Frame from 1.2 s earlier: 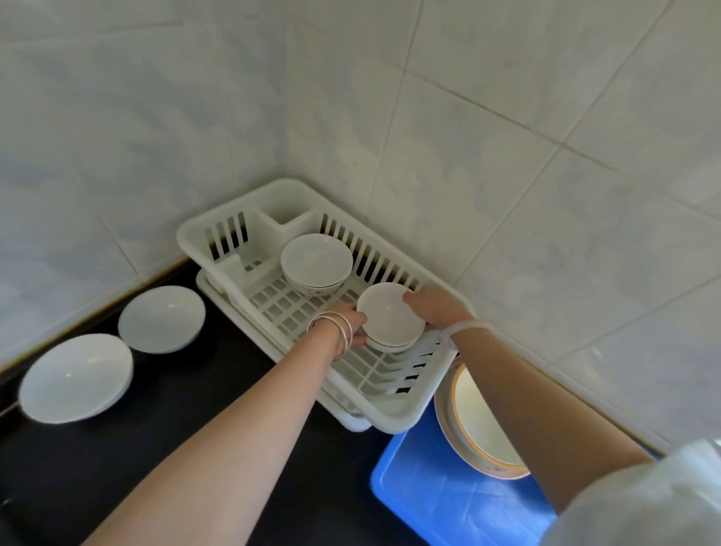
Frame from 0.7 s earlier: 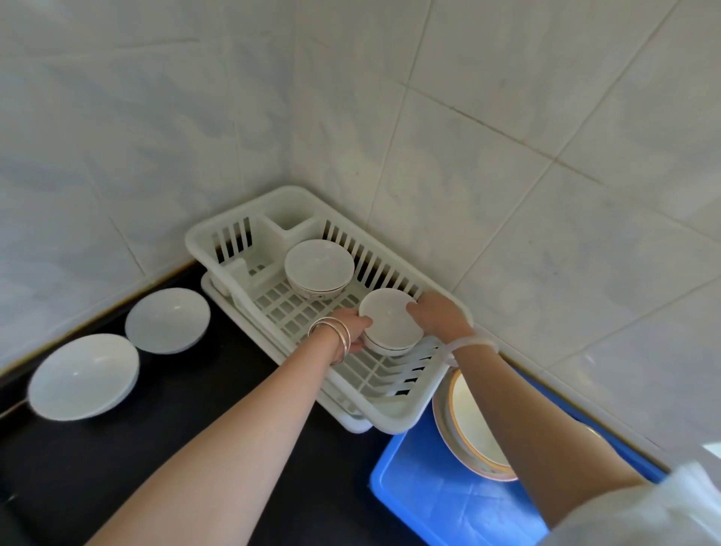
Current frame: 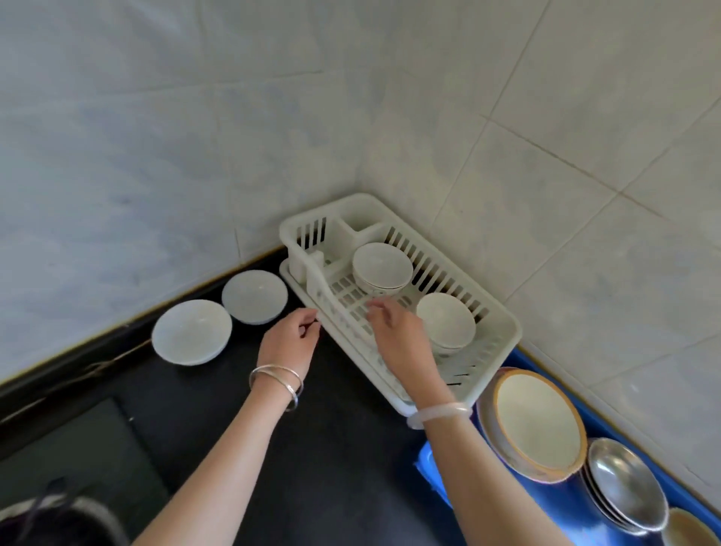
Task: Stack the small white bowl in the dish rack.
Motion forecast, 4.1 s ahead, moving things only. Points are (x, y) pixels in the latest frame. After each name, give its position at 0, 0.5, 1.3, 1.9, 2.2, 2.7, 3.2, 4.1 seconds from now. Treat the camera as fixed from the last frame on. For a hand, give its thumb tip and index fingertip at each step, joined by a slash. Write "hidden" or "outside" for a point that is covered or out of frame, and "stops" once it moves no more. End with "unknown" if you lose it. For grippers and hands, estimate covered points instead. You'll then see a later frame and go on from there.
small shallow white bowl: (255, 297) (253, 297) (208, 300) (192, 326) (201, 328) (302, 247) (386, 292) (383, 313)
wider shallow white bowl: (191, 332) (192, 332) (192, 338) (201, 338) (205, 339) (306, 258) (384, 302) (382, 322)
left hand: (315, 320)/(317, 306) (182, 359)/(163, 338) (161, 348)/(158, 338) (169, 344)/(157, 331) (176, 346)/(164, 328) (275, 259)/(272, 240) (362, 290)/(363, 279) (367, 295)/(367, 293)
right hand: (372, 306)/(366, 299) (273, 310)/(290, 305) (239, 311)/(236, 301) (222, 324)/(230, 314) (227, 334)/(224, 317) (334, 258)/(333, 244) (404, 309)/(404, 306) (408, 324)/(407, 327)

